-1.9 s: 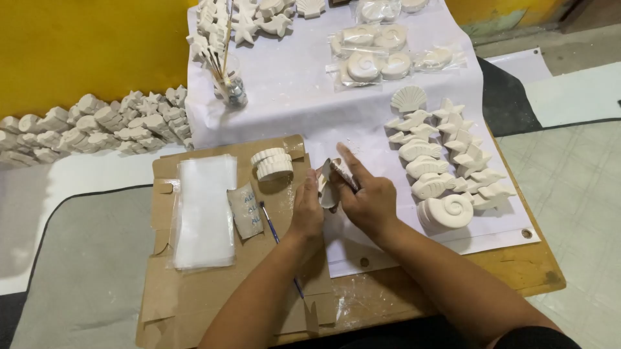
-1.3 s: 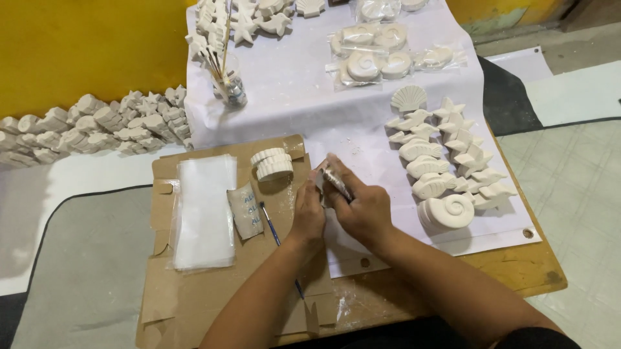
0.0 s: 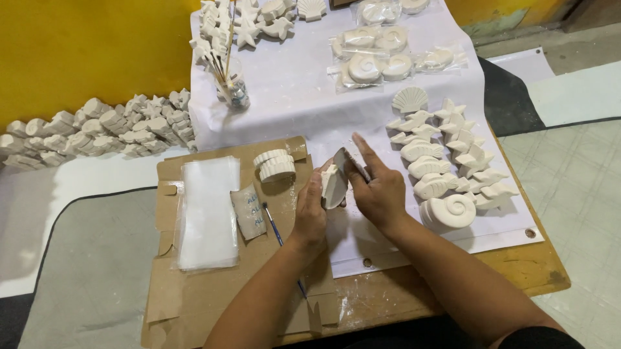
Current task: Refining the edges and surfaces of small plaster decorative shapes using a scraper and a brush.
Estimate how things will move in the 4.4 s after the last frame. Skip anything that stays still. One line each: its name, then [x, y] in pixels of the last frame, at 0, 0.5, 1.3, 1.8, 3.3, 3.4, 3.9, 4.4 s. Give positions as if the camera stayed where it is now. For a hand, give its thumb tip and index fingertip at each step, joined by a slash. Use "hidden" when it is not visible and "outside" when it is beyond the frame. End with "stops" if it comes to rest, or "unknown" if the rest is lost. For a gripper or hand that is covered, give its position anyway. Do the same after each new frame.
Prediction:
white plaster scallop shell: [333, 187] [317, 164] [320, 175] [321, 180] stops
folded gray sandpaper scraper: [350, 164] [347, 164] [341, 172] [345, 173] [339, 182] [341, 177] [338, 185] [342, 182]
left hand: [317, 179]/[340, 165] [308, 169]/[304, 148] [344, 192]/[319, 151] [338, 195]/[323, 156] [339, 194]/[324, 158] [342, 194]/[326, 159] stops
right hand: [349, 164]/[355, 136] [343, 165]/[346, 154] [335, 176]/[335, 166] [338, 176]/[342, 153] [332, 187]/[334, 151] [340, 184]/[340, 147] [334, 189]/[335, 151] [336, 187]/[338, 148]

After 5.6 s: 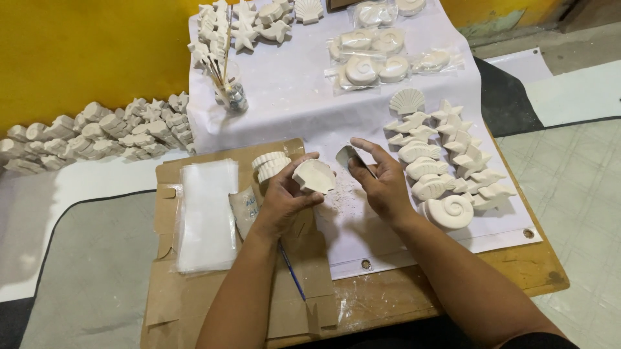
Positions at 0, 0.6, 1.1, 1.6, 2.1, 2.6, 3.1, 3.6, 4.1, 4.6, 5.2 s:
white plaster scallop shell: [314, 176] [320, 181] [322, 183] [327, 181] [327, 183] [327, 180] [323, 183] [323, 186] [324, 188] [321, 190] [317, 188]
folded gray sandpaper scraper: [350, 159] [338, 184] [344, 177] [347, 174] [342, 184] [334, 190] [345, 174] [344, 177] [334, 192] [330, 196] [353, 158]
left hand: [327, 197]/[314, 153] [329, 196]/[326, 166] [327, 194]/[329, 166] [321, 187]/[327, 160] [311, 182]/[330, 173] [306, 177]/[336, 172] [306, 177]/[336, 174] [305, 179]/[333, 178] [306, 178]/[335, 177] [307, 177]/[335, 182] [302, 168]/[335, 182]
right hand: [351, 161]/[350, 138] [333, 188]/[330, 153] [337, 181]/[336, 148] [343, 173]/[345, 142] [342, 187]/[340, 150] [329, 194]/[333, 156] [339, 177]/[343, 142] [335, 179]/[339, 137] [331, 195]/[332, 155] [327, 201]/[326, 162] [356, 157]/[352, 138]

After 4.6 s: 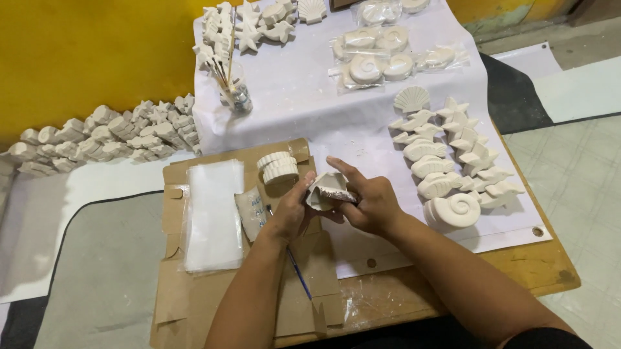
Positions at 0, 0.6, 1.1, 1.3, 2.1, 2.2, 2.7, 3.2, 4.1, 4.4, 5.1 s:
white plaster scallop shell: [326, 190] [323, 188] [318, 189] [319, 190] [315, 196] [317, 195] [315, 197] [313, 194] [316, 194] [317, 196] [323, 205]
folded gray sandpaper scraper: [336, 196] [358, 157] [343, 182] [330, 197] [329, 198] [333, 193] [328, 202] [352, 165] [337, 188] [331, 188] [334, 193]
left hand: [313, 177]/[340, 181] [307, 168]/[341, 182] [313, 172]/[338, 171] [306, 170]/[329, 173] [306, 171]/[334, 181] [307, 172]/[333, 182] [310, 172]/[332, 184] [306, 172]/[332, 182] [301, 166]/[335, 187] [309, 168]/[333, 184] [321, 174]/[341, 192]
right hand: [333, 200]/[331, 161] [361, 157]/[357, 137] [337, 183]/[339, 159] [324, 201]/[327, 169] [329, 203]/[327, 166] [332, 196]/[331, 160] [325, 205]/[324, 167] [356, 165]/[357, 137] [336, 191]/[333, 157] [335, 192]/[331, 161] [339, 194]/[332, 158]

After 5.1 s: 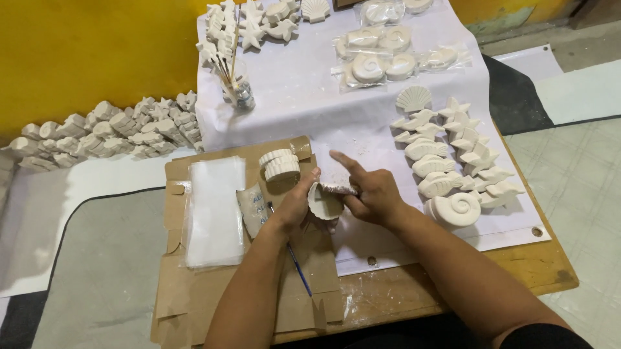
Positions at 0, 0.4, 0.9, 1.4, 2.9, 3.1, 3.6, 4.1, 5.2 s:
white plaster scallop shell: [325, 202] [324, 202] [325, 205] [323, 202] [334, 183] [334, 183] [334, 187] [336, 183] [336, 182]
folded gray sandpaper scraper: [336, 190] [331, 196] [333, 196] [351, 166] [341, 184] [347, 176] [347, 172] [340, 182] [342, 181]
left hand: [323, 170]/[343, 189] [325, 176]/[339, 186] [331, 171]/[339, 184] [325, 172]/[342, 195] [302, 174]/[340, 162] [304, 174]/[346, 160] [302, 182]/[337, 170] [306, 178]/[345, 162] [304, 173]/[349, 160]
right hand: [341, 191]/[334, 154] [332, 200]/[325, 162] [341, 200]/[327, 159] [353, 168]/[357, 137] [332, 185]/[339, 158] [342, 178]/[347, 148] [346, 172]/[351, 144] [333, 185]/[339, 154] [336, 182]/[339, 151]

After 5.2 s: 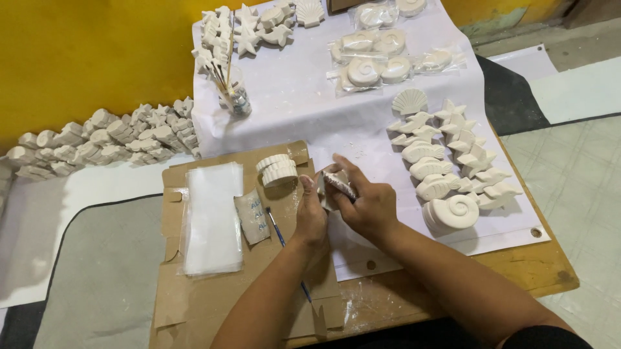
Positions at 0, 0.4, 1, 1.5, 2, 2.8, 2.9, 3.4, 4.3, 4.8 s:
white plaster scallop shell: [333, 188] [331, 188] [330, 187] [330, 188] [332, 191] [304, 173] [301, 174] [307, 174] [284, 172] [288, 169]
folded gray sandpaper scraper: [339, 186] [336, 191] [335, 188] [336, 190] [353, 161] [351, 158] [353, 155] [353, 163] stops
left hand: [301, 179]/[346, 166] [297, 183]/[339, 169] [295, 183]/[339, 168] [297, 180]/[337, 165] [301, 177]/[337, 164] [275, 164]/[306, 151] [271, 166]/[300, 148] [273, 177]/[307, 153] [268, 162]/[284, 145] [274, 174]/[286, 144]
right hand: [333, 187]/[336, 156] [332, 195]/[331, 163] [332, 192]/[332, 157] [329, 195]/[330, 161] [350, 160]/[358, 133] [354, 166]/[349, 157] [359, 166]/[362, 141] [308, 225]/[297, 193] [286, 267]/[300, 252] [306, 260]/[317, 253]

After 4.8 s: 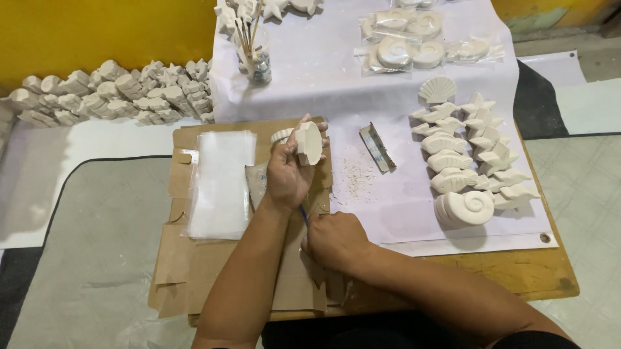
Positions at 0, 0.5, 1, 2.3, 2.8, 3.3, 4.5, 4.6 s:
white plaster scallop shell: [309, 143] [313, 136] [323, 140] [331, 143] [330, 141] [330, 142] [331, 150] [330, 151]
thin blue paintbrush: [306, 219] [374, 187] [408, 146] [423, 154] [422, 156] [424, 157] [423, 156] [428, 148]
left hand: [294, 146]/[308, 117] [328, 151]/[304, 112] [345, 157]/[319, 124] [350, 163]/[329, 132] [351, 161]/[327, 126] [348, 161]/[327, 128] [340, 161]/[331, 129] [339, 159]/[329, 130]
right hand: [312, 238]/[324, 232] [383, 191]/[368, 188] [433, 146]/[406, 150] [420, 161]/[388, 164] [423, 162]/[391, 168] [421, 162]/[392, 167] [434, 156]/[405, 162] [447, 151]/[415, 154]

